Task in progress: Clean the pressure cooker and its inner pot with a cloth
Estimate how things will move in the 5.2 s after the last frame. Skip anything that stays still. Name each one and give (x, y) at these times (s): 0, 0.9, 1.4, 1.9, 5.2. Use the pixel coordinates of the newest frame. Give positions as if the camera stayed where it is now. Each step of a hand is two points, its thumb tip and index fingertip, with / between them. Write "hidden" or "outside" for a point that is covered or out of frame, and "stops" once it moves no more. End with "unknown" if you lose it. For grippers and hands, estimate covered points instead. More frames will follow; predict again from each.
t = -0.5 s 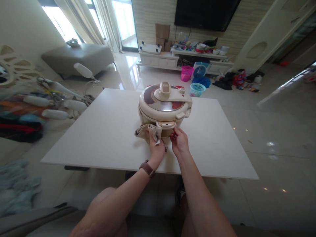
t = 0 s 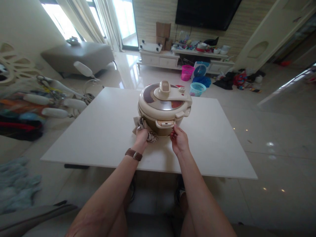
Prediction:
beige patterned cloth: (144, 128) (143, 128) (143, 128) (143, 128) (162, 139)

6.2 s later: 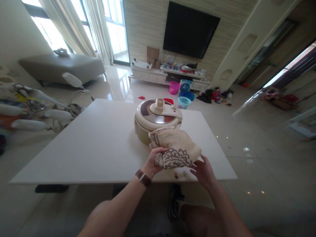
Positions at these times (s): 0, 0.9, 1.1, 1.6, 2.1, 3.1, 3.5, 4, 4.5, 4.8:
beige patterned cloth: (176, 147) (167, 117) (169, 116) (171, 119) (177, 125) (175, 135) (174, 140) (177, 138) stops
left hand: (168, 150)/(173, 147) (159, 153)/(162, 152) (155, 149)/(158, 151) (144, 141)/(145, 143) (142, 134)/(143, 135) (148, 134)/(148, 138) stops
right hand: (200, 153)/(193, 159) (162, 133)/(163, 121) (167, 130)/(165, 116) (169, 133)/(170, 119) (170, 136)/(173, 131) unknown

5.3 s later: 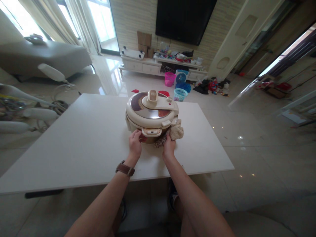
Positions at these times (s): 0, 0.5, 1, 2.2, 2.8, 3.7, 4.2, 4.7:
beige patterned cloth: (174, 132) (174, 132) (175, 132) (174, 133) (174, 133) (168, 138) (165, 141) (173, 135)
left hand: (141, 132)/(142, 135) (141, 132)/(143, 135) (141, 132)/(142, 135) (141, 132)/(142, 135) (141, 132)/(142, 135) (140, 131)/(141, 134) (126, 128)/(130, 130) (119, 129)/(122, 129)

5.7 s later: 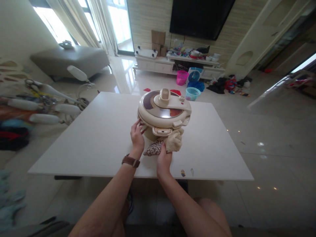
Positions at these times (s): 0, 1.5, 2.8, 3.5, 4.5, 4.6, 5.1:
cream and brown pressure cooker: (164, 116) (164, 116) (162, 116) (158, 116) (139, 117) (138, 117) (134, 128)
beige patterned cloth: (168, 143) (168, 143) (190, 133) (189, 133) (184, 134) stops
left hand: (141, 126)/(140, 119) (142, 127)/(141, 119) (175, 133)/(173, 134) (157, 134)/(156, 137) (154, 130)/(158, 136) (153, 132)/(158, 136) (127, 145)/(128, 149)
right hand: (164, 143)/(164, 140) (163, 142)/(163, 140) (190, 132)/(191, 131) (191, 131)/(191, 131) (186, 132)/(185, 130) stops

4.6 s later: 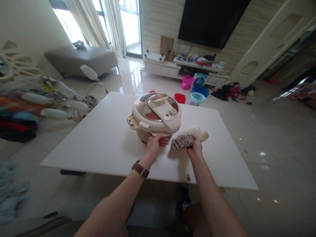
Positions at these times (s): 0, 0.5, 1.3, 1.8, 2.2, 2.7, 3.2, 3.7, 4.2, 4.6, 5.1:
cream and brown pressure cooker: (157, 120) (157, 129) (183, 126) stops
beige patterned cloth: (190, 138) (191, 139) (196, 141) (199, 146) (199, 153) (171, 136) (168, 119) (162, 111) (157, 111) (137, 117) (144, 122)
left hand: (164, 134)/(167, 139) (139, 145)/(139, 149) (133, 130)/(136, 127) (155, 128)/(155, 124) (176, 147)/(187, 154) (161, 137)/(168, 133) (169, 131)/(174, 119) (169, 126)/(171, 115) (159, 121)/(159, 114) (144, 121)/(141, 116) (153, 128)/(153, 123)
right hand: (192, 136)/(192, 135) (193, 137)/(193, 135) (197, 139)/(198, 137) (201, 145)/(201, 143) unknown

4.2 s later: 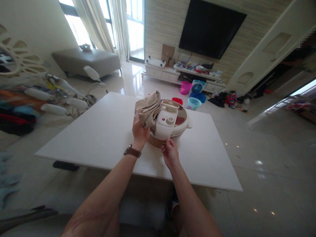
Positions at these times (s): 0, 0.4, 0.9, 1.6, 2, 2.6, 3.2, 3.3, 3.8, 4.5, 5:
beige patterned cloth: (148, 110) (130, 115) (136, 119) (141, 120) (136, 127) (137, 128) (139, 137) (137, 133) (140, 137) (147, 143) (137, 124)
left hand: (150, 119)/(150, 113) (137, 118)/(134, 115) (144, 125)/(144, 121) (147, 125)/(147, 120) (142, 126)/(142, 124) (144, 128)/(143, 124) (145, 137)/(144, 134) (142, 133)/(142, 131) (147, 138)/(147, 135) (155, 143)/(153, 140) (143, 126)/(142, 123)

